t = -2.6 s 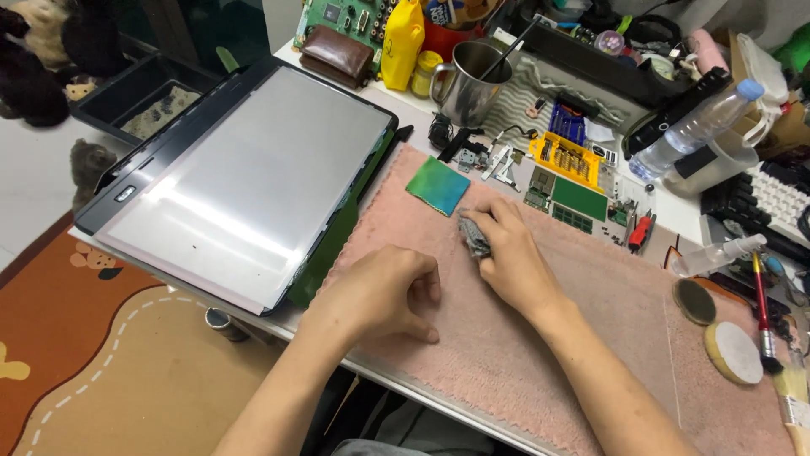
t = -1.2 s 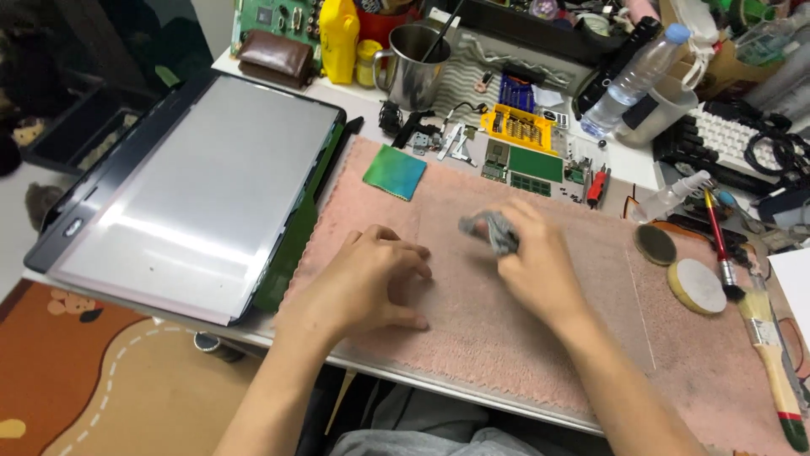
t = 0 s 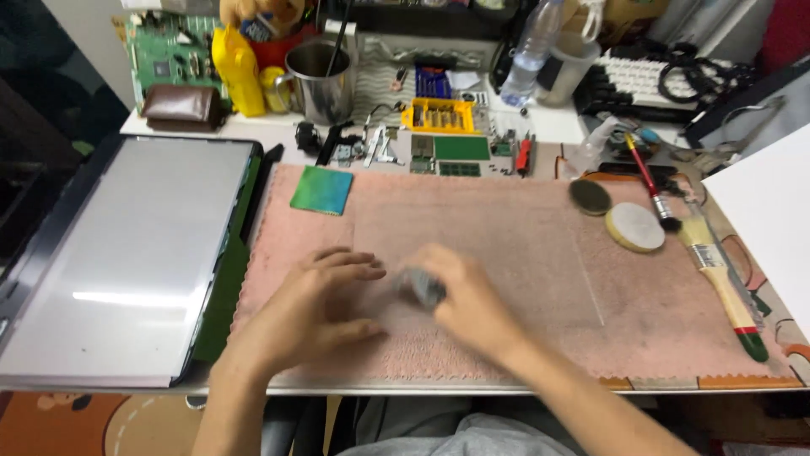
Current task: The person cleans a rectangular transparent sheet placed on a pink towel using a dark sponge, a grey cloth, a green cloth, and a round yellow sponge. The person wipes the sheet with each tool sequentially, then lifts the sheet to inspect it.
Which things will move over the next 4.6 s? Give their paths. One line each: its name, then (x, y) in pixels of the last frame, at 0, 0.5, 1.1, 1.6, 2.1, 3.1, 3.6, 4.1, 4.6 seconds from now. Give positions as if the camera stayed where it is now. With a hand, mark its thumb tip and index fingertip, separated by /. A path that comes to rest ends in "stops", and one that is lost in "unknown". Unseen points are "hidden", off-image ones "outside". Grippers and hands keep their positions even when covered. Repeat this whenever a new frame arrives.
grey cloth: (424, 288) (424, 225) (449, 309) (442, 212) (473, 330) (488, 273) (522, 308) (507, 219) (548, 348)
left hand: (378, 336)/(385, 273) (401, 335)/(413, 288) (418, 337)/(428, 289) (439, 328)/(435, 308) (437, 332)/(429, 305) (488, 327)/(464, 252) (495, 344)/(481, 254) (496, 323)/(485, 251) (493, 330)/(499, 264)
right hand: (404, 288)/(390, 277) (435, 237)/(406, 224) (448, 311)/(423, 305) (461, 224)/(427, 201) (475, 337)/(446, 326) (490, 281)/(460, 266) (533, 315)/(490, 305) (511, 227)/(486, 211) (565, 355)/(518, 336)

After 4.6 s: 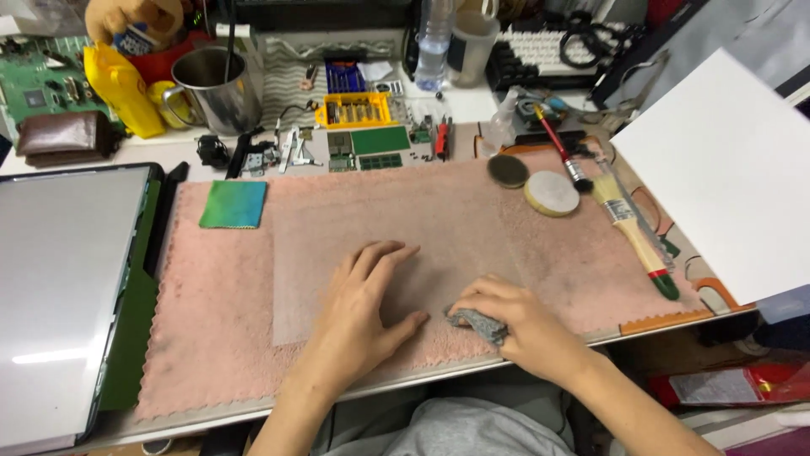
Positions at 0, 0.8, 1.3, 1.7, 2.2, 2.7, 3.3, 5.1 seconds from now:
grey cloth: (480, 324) (505, 293) (491, 182) (528, 319) (488, 237) (270, 302) (264, 298) hidden
left hand: (422, 317)/(416, 250) (436, 312)/(413, 256) (436, 310)/(412, 255) (435, 313)/(409, 252) (275, 262)/(282, 240) (204, 282)/(227, 250) (281, 271)/(278, 247) outside
right hand: (497, 327)/(450, 317) (498, 297)/(467, 289) (495, 192)/(472, 161) (560, 331)/(499, 286) (479, 240)/(468, 224) (281, 291)/(261, 303) (299, 311)/(269, 337) unknown

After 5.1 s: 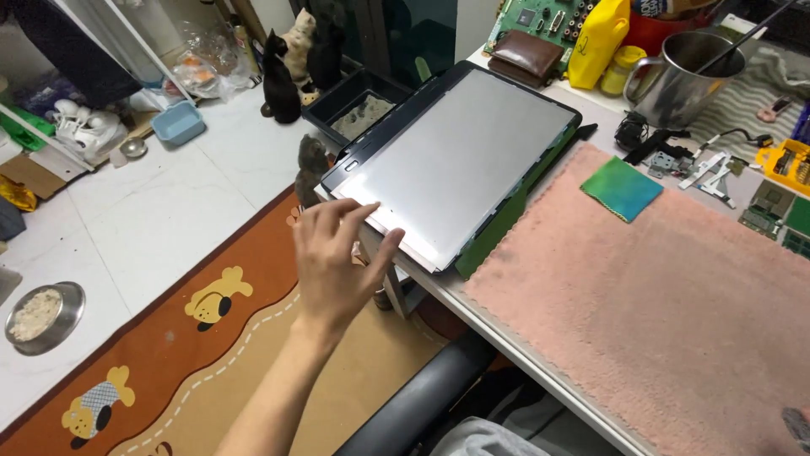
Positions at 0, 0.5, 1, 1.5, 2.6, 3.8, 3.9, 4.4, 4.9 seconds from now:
grey cloth: hidden hidden outside hidden (669, 286) outside (756, 324) (807, 363) outside
left hand: (403, 233)/(381, 208) (412, 258)/(388, 201) (463, 242)/(448, 188) (629, 247)/(637, 216) (620, 258)/(642, 221) (628, 264)/(651, 232) (629, 262)/(654, 229) (632, 259)/(647, 226) (622, 254)/(645, 228)

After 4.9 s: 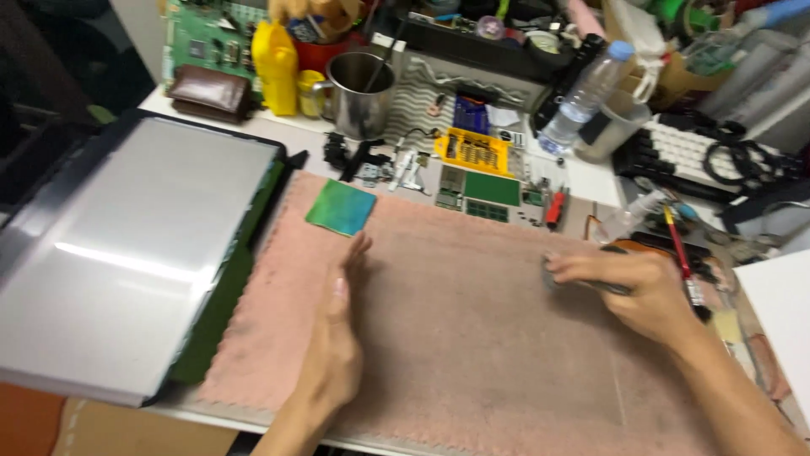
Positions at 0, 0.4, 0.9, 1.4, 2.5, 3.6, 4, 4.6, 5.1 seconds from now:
grey cloth: (563, 275) (368, 254) (562, 290) (632, 306) (406, 226) (385, 302) (373, 359) (408, 235) (410, 371)
left hand: (333, 281)/(361, 237) (330, 279)/(354, 233) (327, 287)/(349, 247) (335, 282)/(354, 239) (367, 343)/(373, 281) (358, 373)/(364, 278) (342, 396)/(363, 287) (367, 381)/(380, 282) (400, 400)/(400, 282)
right hand: (604, 293)/(554, 287) (414, 255)/(372, 261) (602, 303)/(567, 306) (645, 313)/(613, 284) (398, 228)/(401, 217) (402, 312)/(384, 293) (387, 364)/(373, 359) (420, 242)/(408, 229) (433, 366)/(412, 355)

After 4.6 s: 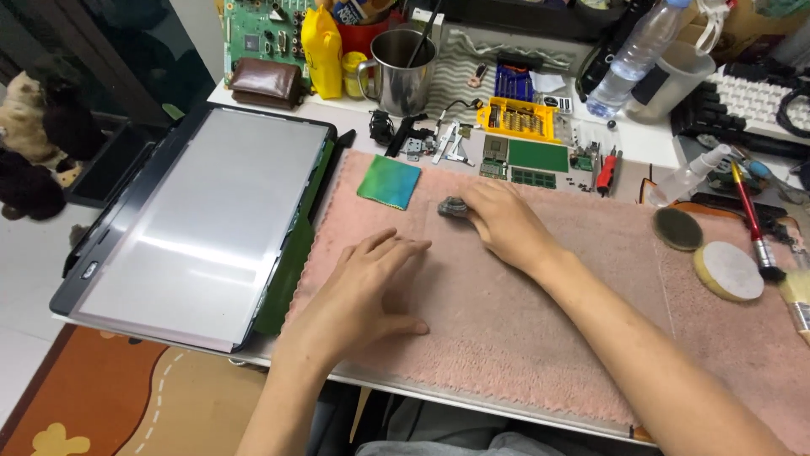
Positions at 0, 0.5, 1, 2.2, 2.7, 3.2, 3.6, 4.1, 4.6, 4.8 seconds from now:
grey cloth: (453, 208) (460, 334) (479, 212) (512, 268) (538, 282) (564, 320) (581, 283) (597, 325) (615, 267) (611, 237)
left hand: (421, 340)/(429, 249) (453, 357)/(449, 248) (493, 299)/(478, 230) (466, 282)/(464, 237) (488, 312)/(467, 242) (489, 310)/(472, 244) (489, 310)/(473, 243) (487, 310)/(469, 241) stops
right hand: (465, 214)/(453, 202) (482, 330)/(462, 319) (487, 215)/(477, 207) (530, 274)/(515, 270) (554, 283)/(535, 274) (583, 319)/(558, 308) (596, 285)/(575, 272) (623, 332)/(590, 312) (644, 274)/(615, 256) (638, 246)/(619, 227)

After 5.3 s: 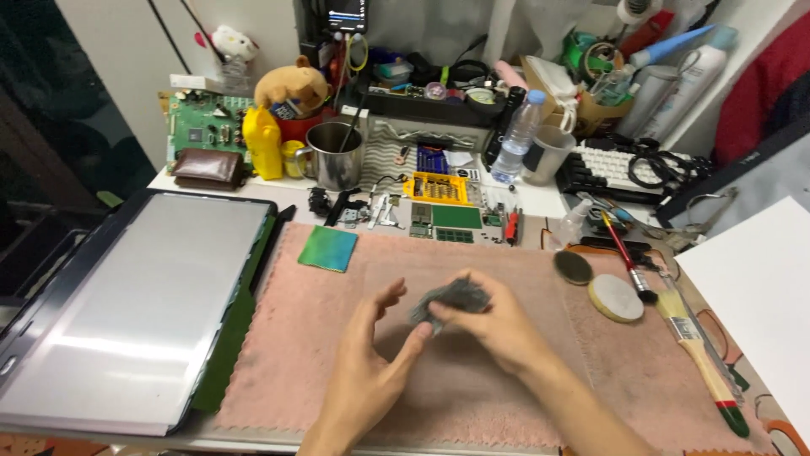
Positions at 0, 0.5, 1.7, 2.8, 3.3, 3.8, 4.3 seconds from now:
grey cloth: (451, 303) (416, 285) (422, 295) (448, 262) (451, 419) (460, 294) (502, 426)
left hand: (424, 327)/(405, 284) (373, 360)/(365, 333) (364, 390)/(364, 325) (404, 391)/(398, 297) (401, 397)/(399, 295) (440, 400)/(447, 313) (444, 397)/(441, 306)
right hand: (434, 309)/(442, 297) (410, 285)/(406, 290) (430, 302)/(402, 289) (468, 282)/(429, 243) (493, 435)/(428, 401) (488, 302)/(449, 274) (550, 446)/(474, 406)

